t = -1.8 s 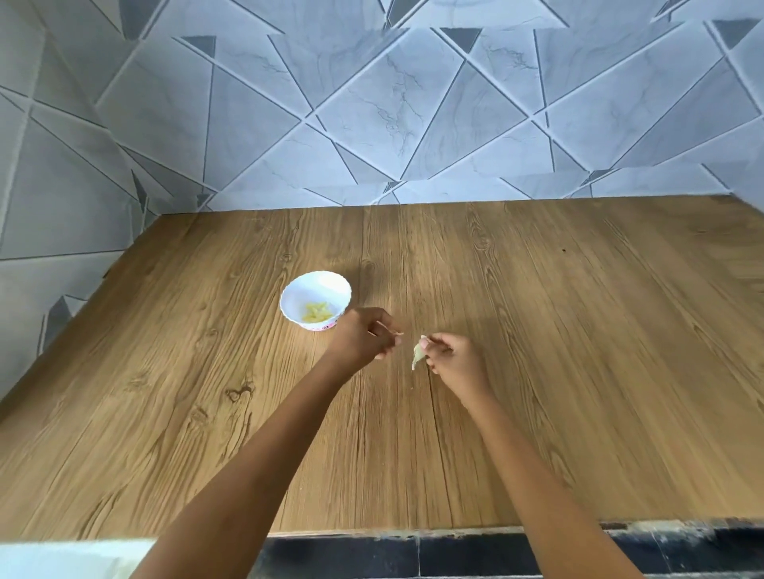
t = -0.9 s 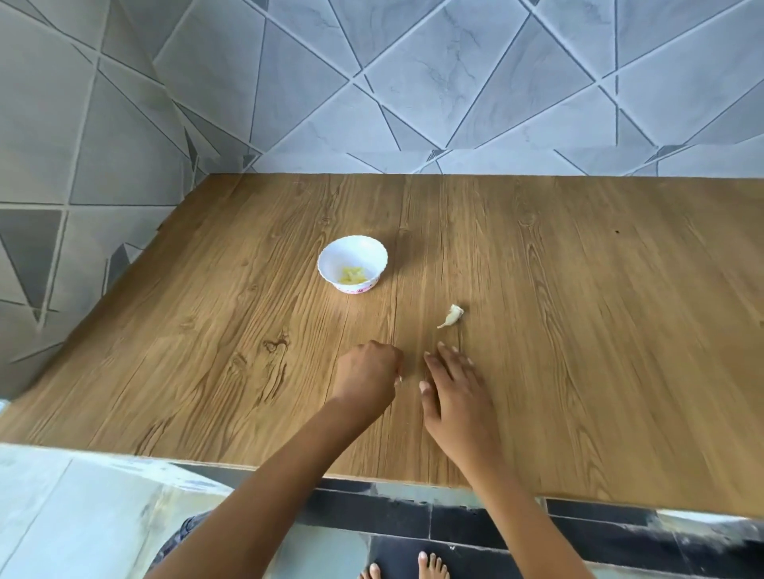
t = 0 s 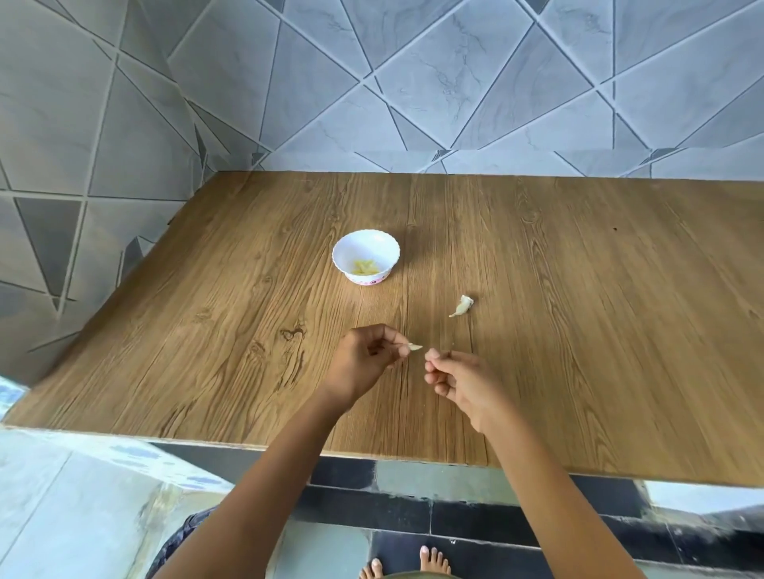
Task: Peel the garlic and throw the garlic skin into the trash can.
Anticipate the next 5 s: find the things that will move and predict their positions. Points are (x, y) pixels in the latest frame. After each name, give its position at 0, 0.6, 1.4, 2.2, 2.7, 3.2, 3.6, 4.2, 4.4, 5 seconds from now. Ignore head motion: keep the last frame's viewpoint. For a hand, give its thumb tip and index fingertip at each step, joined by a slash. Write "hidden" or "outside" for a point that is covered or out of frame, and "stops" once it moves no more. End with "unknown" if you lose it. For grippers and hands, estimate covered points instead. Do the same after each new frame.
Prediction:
left hand: (407, 351)/(410, 348) (410, 356)/(413, 350) (410, 340)/(411, 357) (414, 337)/(415, 345) (412, 348)/(417, 347) (405, 347)/(405, 347) (407, 352)/(412, 348) (396, 356)/(404, 343) (406, 354)/(408, 351) (403, 343)/(406, 349)
right hand: (424, 356)/(419, 359) (418, 354)/(414, 350) (423, 351)/(421, 348) (426, 343)/(425, 339) (427, 348)/(420, 354) (418, 355)/(412, 349) (414, 356)/(412, 358) (411, 359)/(410, 351) (413, 355)/(412, 358) (419, 361)/(416, 355)

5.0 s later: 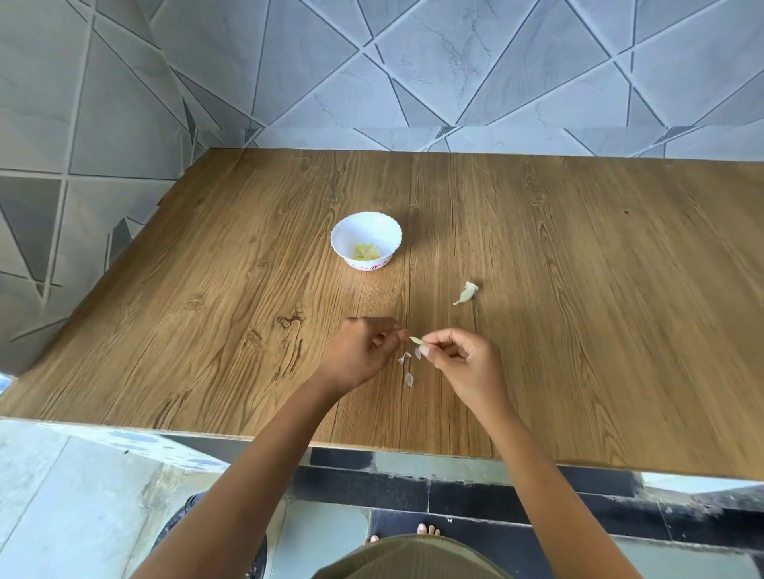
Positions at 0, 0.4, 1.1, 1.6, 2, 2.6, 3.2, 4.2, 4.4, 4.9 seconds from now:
small garlic clove: (417, 340) (418, 345) (422, 335) (426, 337) (418, 337) (359, 305) stops
bunch of garlic skin flakes: (408, 364) (408, 364) (408, 364) (408, 364) (408, 364) (408, 364) (408, 364) (466, 373) (468, 374) (499, 384)
left hand: (406, 332)/(408, 338) (411, 343)/(416, 341) (405, 336)/(394, 341) (415, 338)/(418, 339) (407, 338)/(408, 338) (354, 302)/(351, 302) (389, 338)/(415, 330) (443, 359)/(471, 360) (441, 360)/(461, 355) (419, 390)/(428, 381)
right hand: (421, 351)/(419, 345) (420, 350)/(417, 343) (429, 334)/(423, 341) (432, 336)/(424, 341) (420, 344)/(418, 332) (434, 362)/(441, 338) (446, 358)/(447, 332) (460, 325)/(432, 322) (455, 329)/(433, 325) (486, 335)/(456, 324)

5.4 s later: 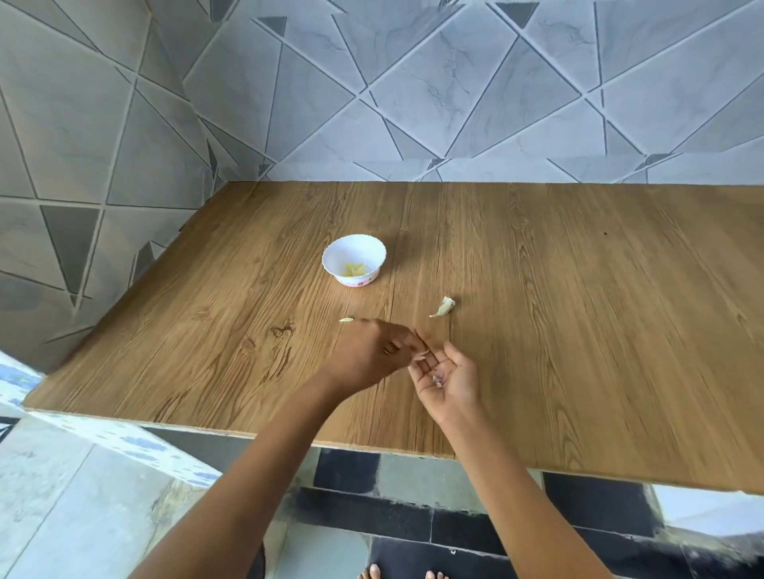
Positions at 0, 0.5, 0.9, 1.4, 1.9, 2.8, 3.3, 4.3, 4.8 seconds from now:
bunch of garlic skin flakes: (438, 381) (431, 367) (429, 366) (329, 386) (99, 530) (216, 539) hidden hidden hidden
left hand: (406, 355)/(420, 351) (421, 341)/(440, 340) (428, 345)/(424, 337) (260, 396)/(259, 376) outside (185, 575)/(190, 565) (179, 553)/(175, 546) (113, 574)/(100, 567) (166, 430)/(170, 396)
right hand: (440, 343)/(415, 333) (437, 336)/(413, 324) (435, 332)/(414, 321) (323, 346)/(290, 346) (88, 502)/(32, 527) (206, 527)/(194, 542) (212, 521)/(210, 542) (153, 545)/(154, 520) (242, 404)/(254, 370)

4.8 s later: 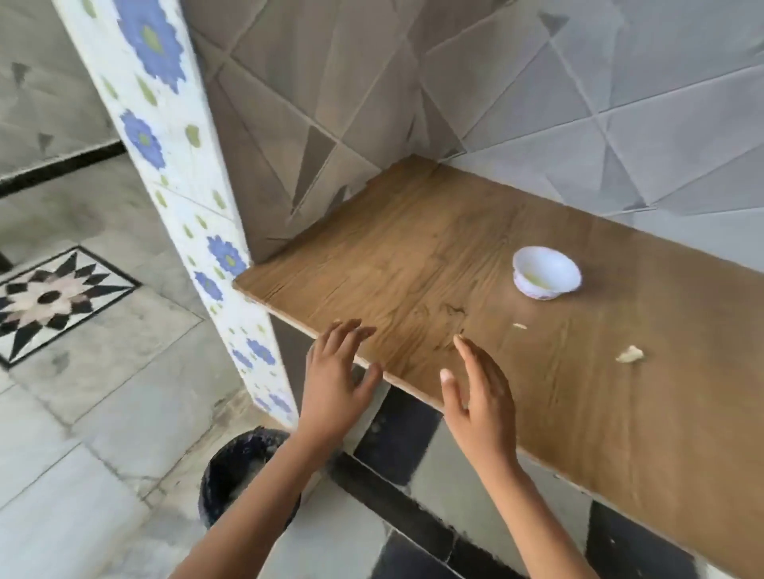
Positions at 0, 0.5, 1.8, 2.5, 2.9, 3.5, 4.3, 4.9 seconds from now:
left hand: (379, 360)/(375, 331) (520, 332)/(527, 319) (631, 358)/(632, 351) (640, 359)/(636, 353) (630, 349)/(637, 351) (638, 352)/(633, 349) (623, 351)/(630, 345) (685, 479)/(694, 486)
right hand: (446, 366)/(453, 339) (620, 416)/(630, 412) (661, 383)/(666, 365) (648, 350)/(647, 350) (637, 350)/(632, 354) (646, 348)/(638, 350) (685, 376)/(677, 367) (712, 486)/(721, 467)

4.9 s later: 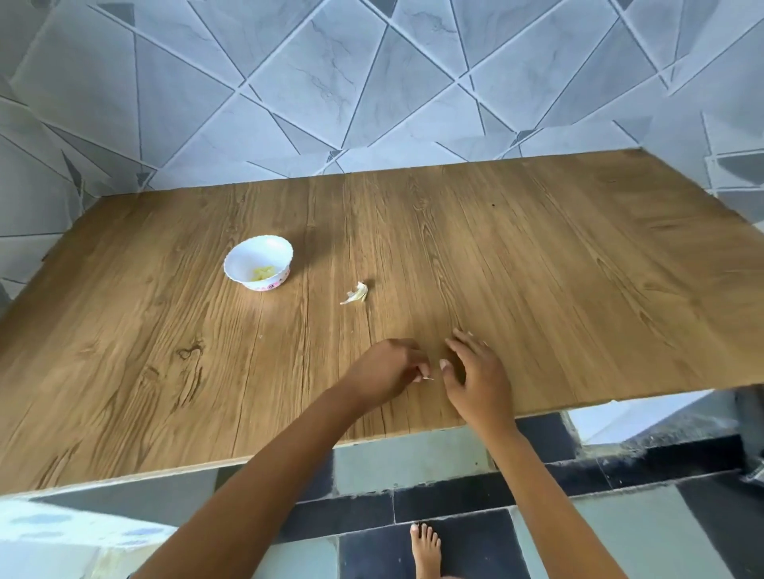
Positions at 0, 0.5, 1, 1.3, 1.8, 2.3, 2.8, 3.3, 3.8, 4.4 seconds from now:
slender garlic clove: (421, 378) (270, 364) (267, 364) (266, 363) (263, 362) (264, 353) (258, 355) (249, 349) (259, 340) (253, 336)
left hand: (419, 374)/(428, 375) (298, 355)/(298, 355) (291, 366)/(302, 369) (294, 375)/(302, 375) (302, 356)/(304, 361) (299, 347)/(300, 347) (302, 352)/(303, 345) (298, 344)/(303, 343) (299, 338)/(301, 343) (300, 336)/(307, 338)
right hand: (443, 363)/(445, 343) (351, 364)/(355, 340) (338, 363)/(346, 345) (333, 364)/(337, 347) (315, 357)/(313, 358) (313, 351)/(307, 357) (305, 349)/(306, 348) (309, 345)/(305, 343) (313, 342)/(309, 340) (311, 335)/(307, 337)

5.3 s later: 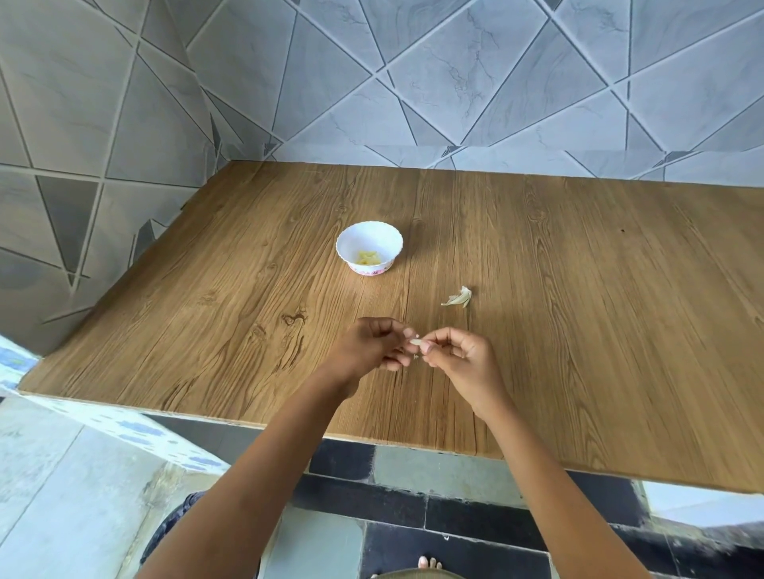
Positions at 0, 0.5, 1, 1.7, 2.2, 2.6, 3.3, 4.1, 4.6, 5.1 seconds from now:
slender garlic clove: (418, 341) (418, 341) (419, 347) (406, 343) (411, 339) (419, 342) (392, 340) (341, 309) stops
small garlic skin scraps: hidden (390, 361) (390, 361) (390, 361) (390, 361) (390, 361) (390, 361) (390, 361) (402, 359) (414, 356)
left hand: (410, 333)/(417, 339) (404, 331)/(403, 340) (412, 349)/(415, 340) (401, 346)/(402, 336) (406, 337)/(405, 334) (412, 341)/(415, 335) (388, 345)/(386, 339) (340, 312)/(346, 307) (378, 361)/(404, 344) (400, 346)/(430, 337)
right hand: (420, 347)/(419, 345) (424, 344)/(421, 344) (424, 346)/(420, 351) (412, 342)/(408, 346) (412, 346)/(408, 341) (423, 343)/(416, 344) (421, 353)/(417, 348) (423, 358)/(426, 335) (432, 375)/(437, 347) (444, 372)/(449, 344)

